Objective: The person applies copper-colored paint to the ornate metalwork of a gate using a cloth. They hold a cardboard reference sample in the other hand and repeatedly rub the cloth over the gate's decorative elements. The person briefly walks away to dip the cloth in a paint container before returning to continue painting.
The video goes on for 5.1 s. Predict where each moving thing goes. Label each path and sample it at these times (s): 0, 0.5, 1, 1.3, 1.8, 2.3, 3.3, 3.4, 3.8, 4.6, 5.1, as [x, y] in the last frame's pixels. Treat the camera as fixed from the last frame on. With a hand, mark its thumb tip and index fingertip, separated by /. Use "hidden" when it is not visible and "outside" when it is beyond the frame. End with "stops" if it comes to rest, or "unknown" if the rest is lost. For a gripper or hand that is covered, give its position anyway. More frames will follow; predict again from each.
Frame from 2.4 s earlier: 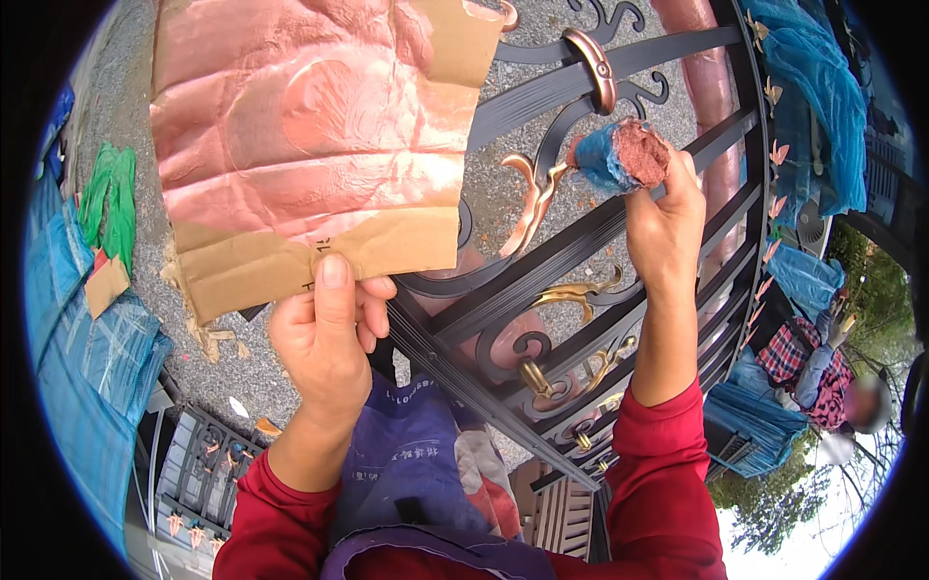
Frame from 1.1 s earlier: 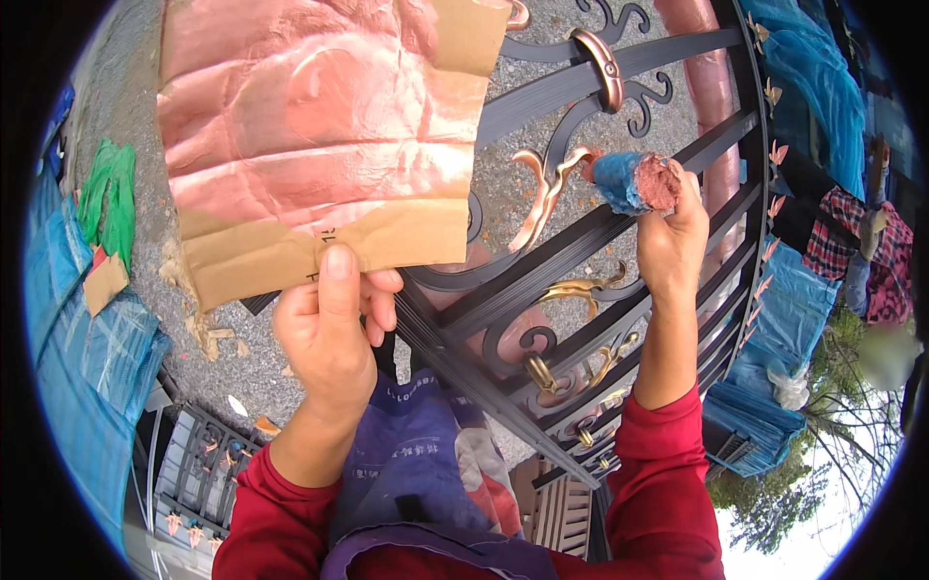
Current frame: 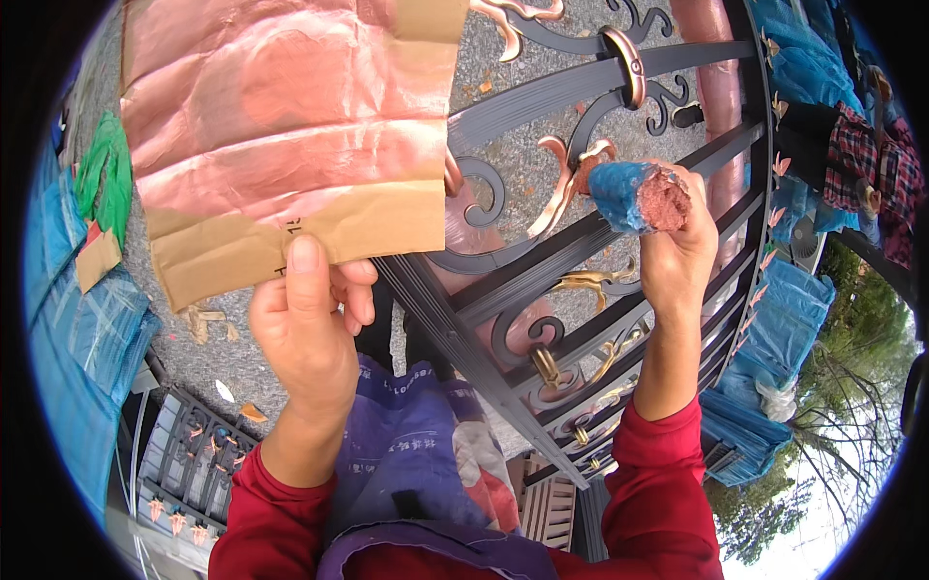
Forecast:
cardboard sheet with copper paint: [290, 116] [298, 115] [304, 128] [319, 137] [362, 180] [340, 243] [299, 226] [298, 226] [338, 240] [550, 272] [553, 291]
painting cloth wrapped in blue plastic: [636, 197] [629, 173] [616, 141] [643, 131] [690, 165] [620, 92] [638, 137] [602, 146] [658, 179] [619, 335] [631, 299]
left hand: [289, 240]/[358, 268] [295, 241]/[369, 270] [304, 246]/[371, 272] [325, 259]/[387, 285] [372, 307]/[422, 324] [364, 349]/[411, 353] [315, 326]/[367, 343] [315, 327]/[365, 343] [360, 336]/[403, 352] [541, 358]/[539, 369] [545, 371]/[538, 378]
right hand: [645, 219]/[644, 169] [644, 192]/[643, 154] [633, 163]/[636, 126] [648, 153]/[656, 127] [693, 190]/[684, 183] [631, 122]/[637, 98] [646, 157]/[643, 121] [617, 166]/[610, 130] [643, 212]/[649, 178] [608, 342]/[631, 318] [607, 319]/[624, 288]

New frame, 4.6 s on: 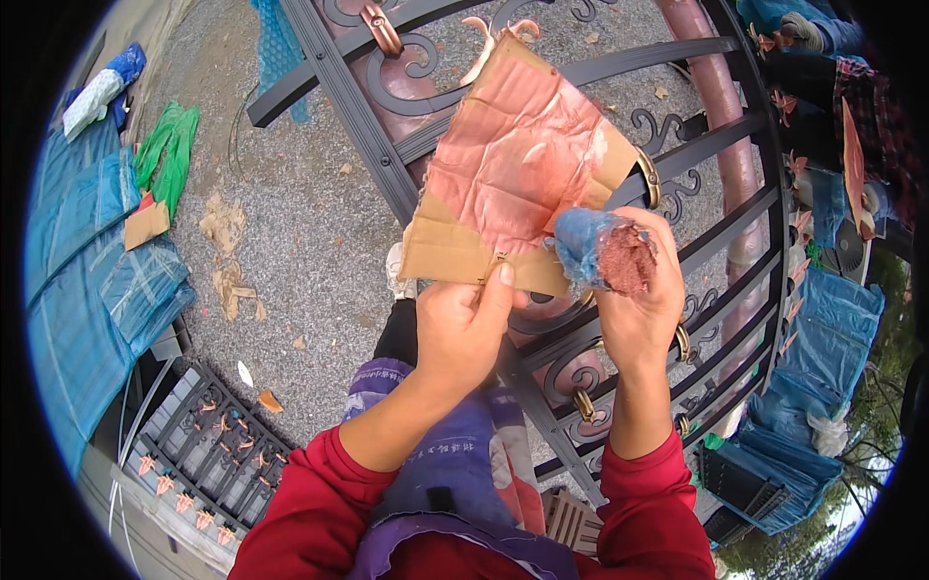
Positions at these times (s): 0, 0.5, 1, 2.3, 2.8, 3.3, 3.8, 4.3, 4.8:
cardboard sheet with copper paint: [515, 177] [523, 202] [360, 132] [326, 149] [347, 144] [399, 141] [397, 135] [396, 133] [425, 146]
painting cloth wrapped in blue plastic: [601, 249] [614, 215] [655, 159] [574, 132] [623, 109] [602, 119] [644, 110] [641, 139] [657, 116]
left hand: [509, 271]/[515, 299] [515, 289]/[516, 313] [376, 215]/[421, 245] [336, 227]/[381, 252] [358, 223]/[403, 251] [403, 216]/[446, 248] [402, 217]/[445, 246] [400, 213]/[437, 242] [435, 223]/[467, 255]
right hand: [592, 264]/[609, 222] [592, 244]/[602, 200] [634, 185]/[636, 155] [597, 147]/[583, 114] [630, 139]/[622, 107] [623, 139]/[614, 115] [652, 135]/[636, 103] [652, 138]/[634, 113] [648, 143]/[639, 127]

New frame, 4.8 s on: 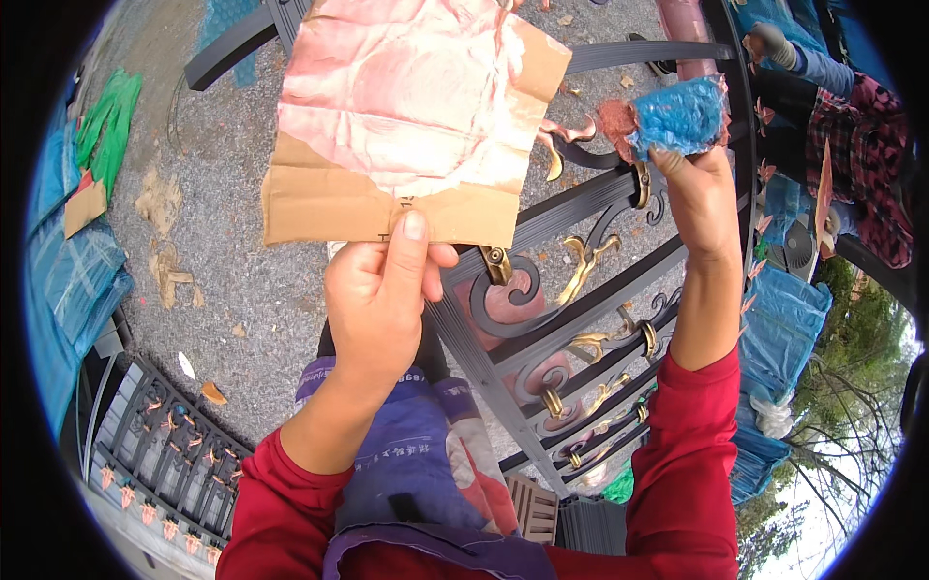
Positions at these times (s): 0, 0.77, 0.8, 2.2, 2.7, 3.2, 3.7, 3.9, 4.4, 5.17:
cardboard sheet with copper paint: [406, 119] [454, 155] [444, 156] [342, 128] [338, 125] [340, 124] [334, 128] [334, 127] [328, 126] [298, 136]
painting cloth wrapped in blue plastic: [668, 119] [542, 192] [538, 196] [610, 120] [567, 144] [579, 96] [624, 98] [593, 115] [594, 98] [514, 125]
left hand: [415, 217]/[447, 255] [460, 260]/[473, 289] [450, 258]/[465, 288] [355, 212]/[397, 250] [350, 210]/[392, 246] [342, 206]/[377, 240] [331, 205]/[369, 239] [327, 203]/[365, 235] [324, 202]/[362, 237] unknown
right hand: [654, 145]/[646, 126] [575, 203]/[561, 151] [577, 207]/[560, 157] [616, 151]/[606, 112] [592, 160]/[573, 125] [597, 120]/[590, 88] [627, 125]/[606, 91] [618, 123]/[597, 89] [607, 115]/[582, 87] [547, 133]/[519, 104]

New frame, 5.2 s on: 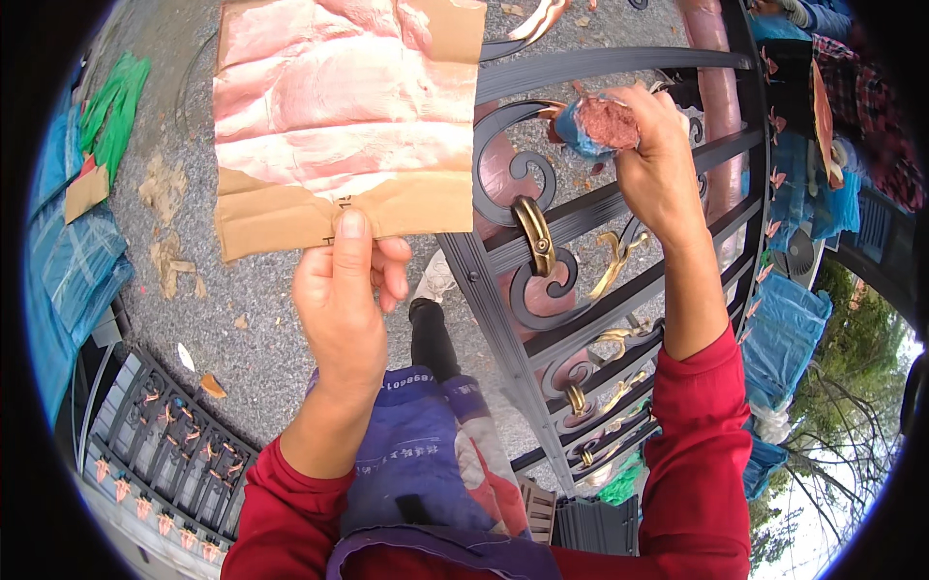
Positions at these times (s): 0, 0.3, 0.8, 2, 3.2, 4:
cardboard sheet with copper paint: [358, 109] [341, 113] [340, 115] [359, 105] [555, 162] [441, 85]
painting cloth wrapped in blue plastic: [594, 126] [589, 128] [609, 123] [633, 134] [614, 228] [666, 135]
right hand: [626, 139]/[603, 105] [620, 145]/[598, 106] [618, 150]/[607, 112] [649, 163]/[645, 131] [624, 244]/[630, 204] [701, 151]/[680, 129]

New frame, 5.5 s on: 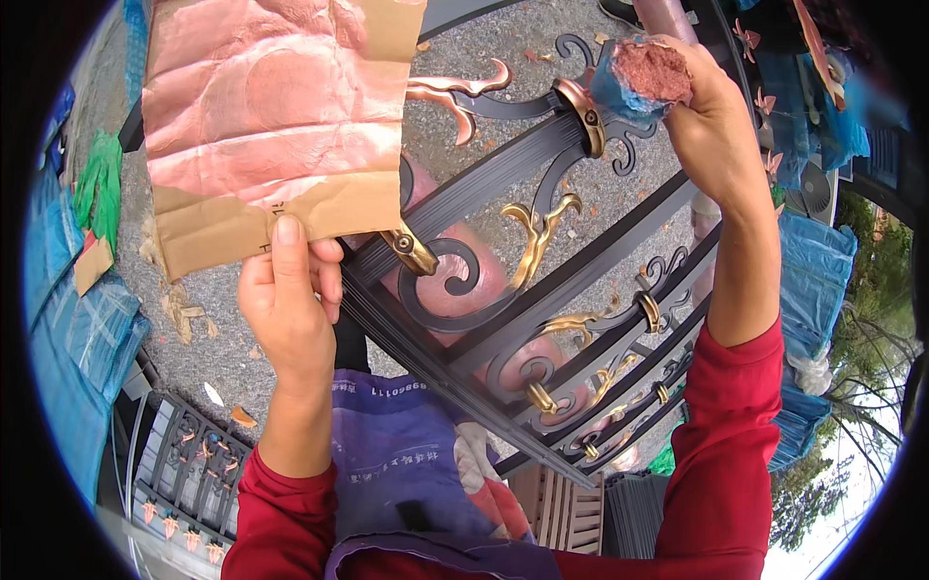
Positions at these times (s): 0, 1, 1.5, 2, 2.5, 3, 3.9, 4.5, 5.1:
painting cloth wrapped in blue plastic: [639, 80] [618, 185] [641, 186] [632, 166] [619, 131] [614, 101] [657, 165] [686, 145] [616, 89]
right hand: [662, 93]/[637, 65] [617, 178]/[619, 149] [628, 182]/[631, 151] [626, 157]/[626, 134] [618, 119]/[608, 97] [635, 103]/[607, 79] [648, 166]/[647, 131] [666, 147]/[677, 111] [641, 108]/[625, 70]

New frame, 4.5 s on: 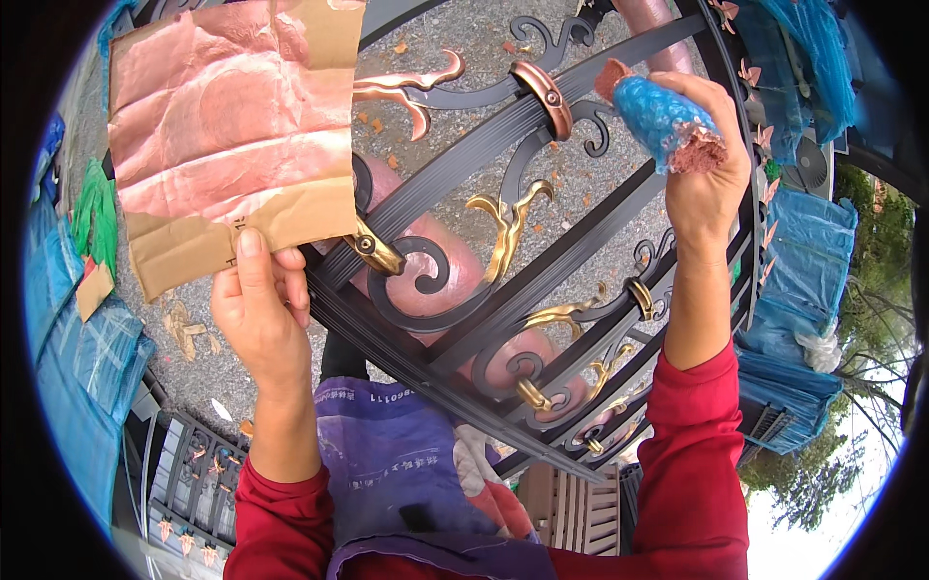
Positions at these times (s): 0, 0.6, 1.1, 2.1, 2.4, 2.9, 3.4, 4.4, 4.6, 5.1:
cardboard sheet with copper paint: [235, 141] [237, 130] [320, 133] [162, 209] [162, 223] [153, 248] [166, 268] [185, 276] [190, 283] [198, 286]
painting cloth wrapped in blue plastic: [663, 119] [583, 67] [682, 165] [569, 265] [429, 237] [454, 198] [479, 224] [483, 160] [459, 237] [481, 277]
left hand: [237, 228]/[288, 256] [240, 227]/[289, 256] [318, 258]/[363, 300] [184, 299]/[245, 307] [183, 306]/[236, 320] [170, 321]/[214, 333] [187, 334]/[229, 344] [209, 346]/[256, 356] [214, 350]/[261, 360] unknown
right hand: [642, 122]/[650, 83] [613, 84]/[591, 46] [650, 183]/[663, 146] [568, 271]/[561, 233] [459, 228]/[428, 199] [501, 184]/[439, 170] [519, 207]/[455, 191] [515, 171]/[445, 139] [484, 226]/[435, 205] [483, 269]/[459, 235]

